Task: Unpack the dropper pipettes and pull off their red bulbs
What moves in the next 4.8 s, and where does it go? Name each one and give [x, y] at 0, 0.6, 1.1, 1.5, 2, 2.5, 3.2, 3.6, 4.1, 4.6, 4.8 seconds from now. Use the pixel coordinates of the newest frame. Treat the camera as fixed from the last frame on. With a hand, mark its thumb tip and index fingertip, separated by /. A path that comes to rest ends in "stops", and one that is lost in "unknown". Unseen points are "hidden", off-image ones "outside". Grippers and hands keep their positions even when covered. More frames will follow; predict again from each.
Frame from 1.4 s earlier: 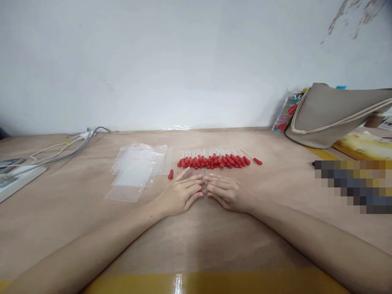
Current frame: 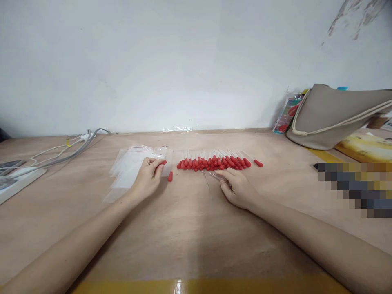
red rubber bulb: [162, 163] hidden hidden hidden [166, 174] stops
clear glass pipette tube: [213, 174] [208, 182] [203, 179] [205, 181] [207, 185] [207, 185] [207, 185] [207, 185] [207, 185] [207, 185] hidden
red rubber bulb: hidden hidden [181, 165] [173, 158] [182, 182] [198, 193] [201, 194] [199, 196] [173, 176] [154, 163] [161, 166]
clear glass pipette tube: hidden hidden [183, 154] [180, 149] [197, 174] [212, 193] [213, 194] [211, 194] [217, 187] [212, 175] [211, 179]
left hand: [164, 166]/[167, 163] [173, 168]/[170, 165] [186, 168]/[184, 165] [172, 163]/[173, 162] [177, 188]/[180, 184] [190, 195]/[197, 193] [201, 193]/[201, 193] [200, 194]/[200, 195] [191, 192]/[193, 194] [164, 163]/[163, 159] [167, 164]/[165, 162]
right hand: [223, 181]/[215, 175] [211, 185]/[210, 184] [205, 184]/[203, 178] [208, 185]/[204, 179] [214, 178]/[212, 171] [208, 192]/[211, 192] [208, 194]/[209, 194] [210, 195]/[207, 194] [218, 188]/[211, 187] [221, 180]/[213, 180] [218, 182]/[211, 183]

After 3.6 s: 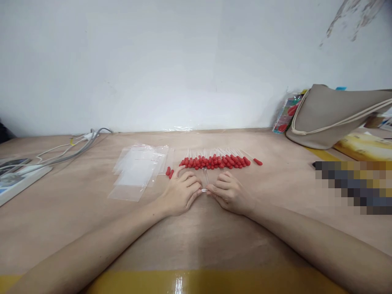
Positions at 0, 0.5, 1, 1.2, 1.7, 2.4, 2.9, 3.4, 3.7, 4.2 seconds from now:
red rubber bulb: [200, 191] [174, 173] [156, 160] [163, 163] [163, 166] stops
clear glass pipette tube: [211, 191] [217, 184] [213, 173] [211, 176] [210, 182] [208, 179] stops
red rubber bulb: hidden hidden hidden hidden hidden hidden hidden [196, 156] [184, 149] [196, 179]
clear glass pipette tube: hidden hidden hidden hidden hidden hidden hidden hidden [192, 140] [210, 179]
left hand: [200, 191]/[200, 192] [192, 188]/[194, 191] [165, 161]/[164, 158] [169, 163]/[166, 161] [168, 159]/[167, 162] [188, 165]/[188, 159] [202, 162]/[205, 156] [199, 154]/[201, 154] [184, 153]/[186, 149] [188, 184]/[195, 179]
right hand: [210, 191]/[207, 191] [218, 185]/[211, 184] [220, 177]/[213, 178] [218, 180]/[211, 181] [206, 190]/[204, 179] [203, 195]/[199, 183] [203, 193]/[199, 182] [203, 193]/[199, 181] [209, 180]/[207, 168] [211, 186]/[207, 175]

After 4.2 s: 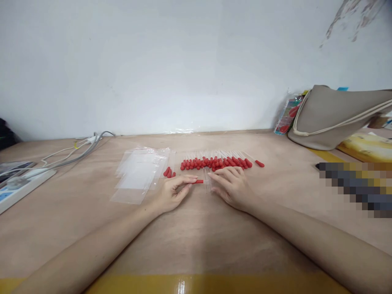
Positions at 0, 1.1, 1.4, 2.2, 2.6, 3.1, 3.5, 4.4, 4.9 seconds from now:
red rubber bulb: [198, 181] [203, 194] [201, 197] [172, 159] [161, 162] [163, 167] stops
clear glass pipette tube: [212, 181] [214, 195] [213, 197] [218, 174] [216, 173] [213, 177] [213, 181] stops
red rubber bulb: hidden hidden hidden hidden hidden [183, 167] [184, 165] [190, 176] [201, 186]
clear glass pipette tube: hidden hidden hidden hidden hidden hidden [185, 155] [206, 169] [215, 188]
left hand: [190, 186]/[197, 181] [205, 195]/[200, 199] [202, 198]/[199, 202] [172, 162]/[177, 161] [166, 164]/[166, 158] [169, 164]/[167, 165] [184, 165]/[182, 162] [183, 182]/[188, 179] [191, 191]/[199, 190]
right hand: [213, 188]/[209, 177] [214, 196]/[210, 195] [215, 199]/[209, 196] [225, 179]/[217, 174] [222, 177]/[216, 176] [214, 179]/[213, 180] [213, 176]/[212, 177] [218, 179]/[218, 162] [212, 193]/[208, 182]

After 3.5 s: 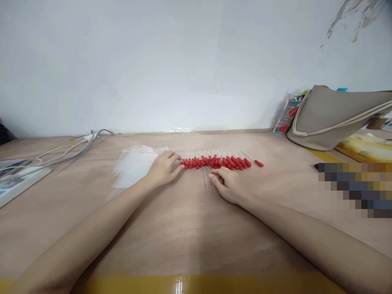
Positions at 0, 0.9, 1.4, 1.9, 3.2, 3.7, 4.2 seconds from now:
red rubber bulb: [182, 164] [189, 175] [199, 186] [201, 190] [184, 187] [156, 161] [162, 170]
clear glass pipette tube: [184, 154] [204, 169] [213, 188] [212, 191] [222, 181] [216, 172] [213, 180]
left hand: [183, 165]/[180, 162] [181, 182]/[186, 179] [189, 191]/[197, 190] [202, 193]/[203, 191] [186, 185]/[188, 188] [160, 161]/[163, 158] [171, 167]/[172, 167]
right hand: [211, 175]/[211, 176] [217, 178]/[216, 161] [211, 192]/[206, 182] [208, 193]/[207, 191] [224, 186]/[217, 182] [225, 177]/[218, 175] [208, 189]/[211, 181]

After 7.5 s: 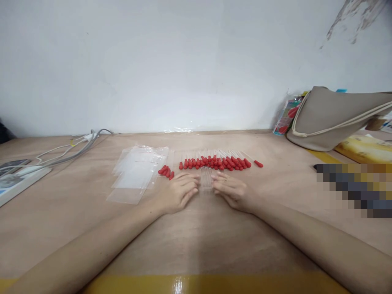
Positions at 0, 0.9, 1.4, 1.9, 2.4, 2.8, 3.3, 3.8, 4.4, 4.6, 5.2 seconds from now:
red rubber bulb: [197, 188] [164, 169] [164, 169] [164, 168] [165, 168] [165, 168] [165, 168] [165, 168] hidden hidden hidden
clear glass pipette tube: [212, 189] [214, 177] [212, 180] [212, 180] hidden hidden hidden hidden hidden hidden hidden
red rubber bulb: [181, 166] [181, 166] [181, 164] [171, 155] [199, 184] [198, 185] [201, 189] [181, 185] [159, 159] [155, 165] [159, 169]
clear glass pipette tube: hidden [182, 156] [179, 152] [177, 147] [212, 187] [212, 186] [212, 189] [218, 178] [215, 174] [213, 180] [213, 181]
left hand: [194, 190]/[198, 190] [173, 170]/[168, 171] [183, 168]/[179, 166] [171, 159]/[171, 156] [190, 187]/[194, 185] [195, 190]/[200, 180] [201, 192]/[202, 193] [183, 185]/[189, 182] [162, 162]/[159, 158] [164, 163]/[161, 163] [193, 169]/[190, 162]
right hand: [221, 189]/[211, 186] [216, 183]/[214, 180] [213, 190]/[212, 175] [216, 182]/[214, 170] [214, 192]/[208, 174] [213, 188]/[206, 183] [212, 192]/[203, 188] [222, 182]/[214, 178] [217, 176]/[214, 175] [210, 184]/[210, 176] [207, 196]/[209, 171]

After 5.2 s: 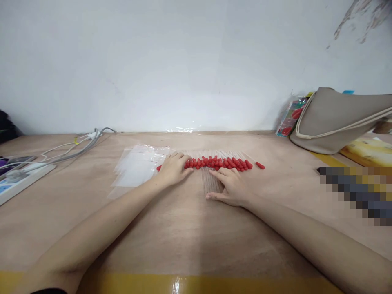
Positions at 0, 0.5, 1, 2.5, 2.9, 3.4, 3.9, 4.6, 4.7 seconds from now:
red rubber bulb: [187, 164] [185, 156] [194, 184] [183, 184] [161, 155] [157, 162] stops
clear glass pipette tube: [188, 155] [192, 149] [209, 184] [218, 180] [213, 172] [211, 181] [211, 181] hidden hidden
glass dropper pipette with red bulb: hidden hidden hidden [188, 165] [188, 165] [188, 165] [188, 163] [200, 182] [202, 182]
left hand: [193, 169]/[191, 162] [185, 159]/[187, 158] [186, 187]/[192, 184] [183, 183]/[185, 183] [162, 157]/[162, 152] [165, 160]/[163, 159] [191, 166]/[191, 164] [189, 184]/[192, 177] [191, 184]/[195, 180]
right hand: [207, 196]/[209, 172] [216, 176]/[215, 174] [212, 191]/[206, 173] [222, 180]/[216, 175] [218, 176]/[214, 175] [204, 194]/[205, 180] [213, 183]/[211, 179] [211, 188]/[208, 168] [211, 189]/[206, 175]

